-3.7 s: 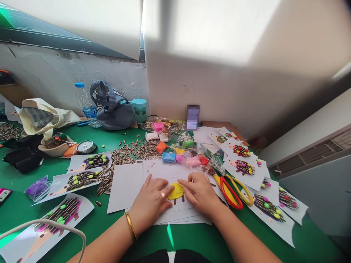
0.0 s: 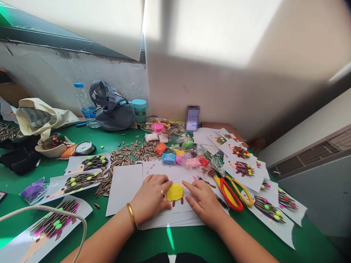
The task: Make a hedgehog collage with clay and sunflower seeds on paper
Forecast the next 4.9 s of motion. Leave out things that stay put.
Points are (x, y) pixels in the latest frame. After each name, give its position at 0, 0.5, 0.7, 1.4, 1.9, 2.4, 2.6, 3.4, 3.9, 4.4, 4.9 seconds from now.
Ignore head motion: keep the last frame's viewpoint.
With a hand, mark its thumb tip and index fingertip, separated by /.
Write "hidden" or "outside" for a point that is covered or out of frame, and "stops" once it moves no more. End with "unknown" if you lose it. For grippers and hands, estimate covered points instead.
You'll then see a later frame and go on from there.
right hand: (186, 197)/(181, 184) (183, 200)/(179, 184) (177, 206)/(175, 187) (186, 201)/(180, 188) (189, 200)/(182, 192) (187, 201)/(182, 189) (187, 199)/(182, 189) (169, 206)/(168, 194) (171, 205)/(167, 197) (171, 202)/(168, 189) (175, 197)/(171, 189)

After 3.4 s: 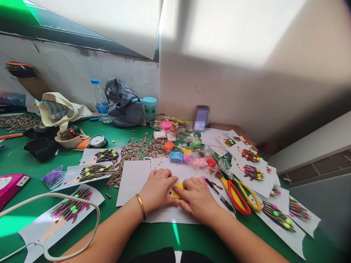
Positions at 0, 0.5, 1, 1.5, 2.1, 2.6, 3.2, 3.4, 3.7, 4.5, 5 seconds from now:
right hand: (176, 202)/(174, 190) (177, 201)/(174, 193) (177, 198)/(175, 186) (182, 194)/(178, 185) (188, 189)/(184, 183) (186, 200)/(181, 189) (189, 193)/(185, 186) (191, 191)/(186, 185) (186, 199)/(181, 187) (191, 191)/(186, 183) (194, 189)/(188, 185)

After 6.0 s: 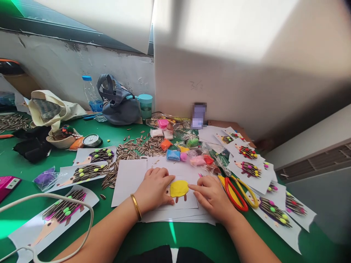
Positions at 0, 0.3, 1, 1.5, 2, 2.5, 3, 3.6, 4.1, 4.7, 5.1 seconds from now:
right hand: (195, 192)/(188, 188) (192, 195)/(185, 192) (193, 194)/(186, 191) (195, 192)/(187, 187) (195, 191)/(187, 189) (195, 191)/(187, 188) (195, 191)/(188, 187) (193, 191)/(187, 184) (173, 201)/(170, 188) (177, 194)/(171, 185) (180, 192)/(174, 183)

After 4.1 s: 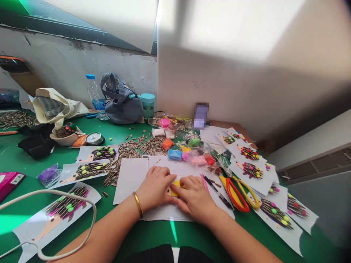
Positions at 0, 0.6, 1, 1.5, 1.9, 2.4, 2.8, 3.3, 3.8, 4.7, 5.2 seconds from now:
right hand: (174, 200)/(171, 187) (178, 193)/(172, 184) (181, 191)/(175, 182) (187, 187)/(181, 182) (190, 186)/(184, 180) (187, 188)/(181, 181) (184, 190)/(179, 181) (188, 187)/(183, 182) (189, 189)/(184, 184) (186, 199)/(179, 194) (183, 202)/(177, 198)

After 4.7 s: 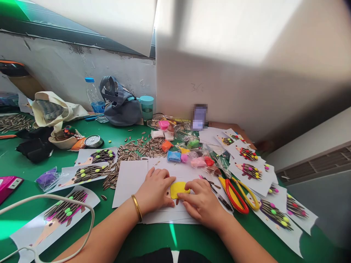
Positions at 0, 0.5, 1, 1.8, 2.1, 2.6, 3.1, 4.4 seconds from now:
right hand: (185, 201)/(178, 196) (183, 204)/(176, 201) (181, 206)/(173, 202) (176, 201)/(170, 191) (176, 198)/(171, 187) (185, 192)/(179, 182) (193, 194)/(184, 187) (195, 192)/(188, 186)

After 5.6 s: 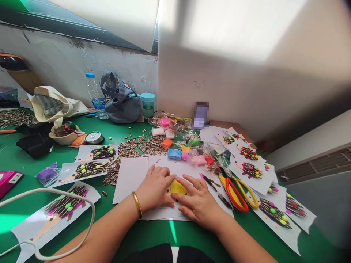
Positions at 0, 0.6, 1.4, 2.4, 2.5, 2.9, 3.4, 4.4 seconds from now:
right hand: (181, 206)/(173, 197) (176, 201)/(171, 187) (181, 193)/(175, 184) (183, 190)/(179, 181) (181, 191)/(177, 181) (184, 190)/(180, 182) (188, 194)/(182, 188) (183, 203)/(176, 196)

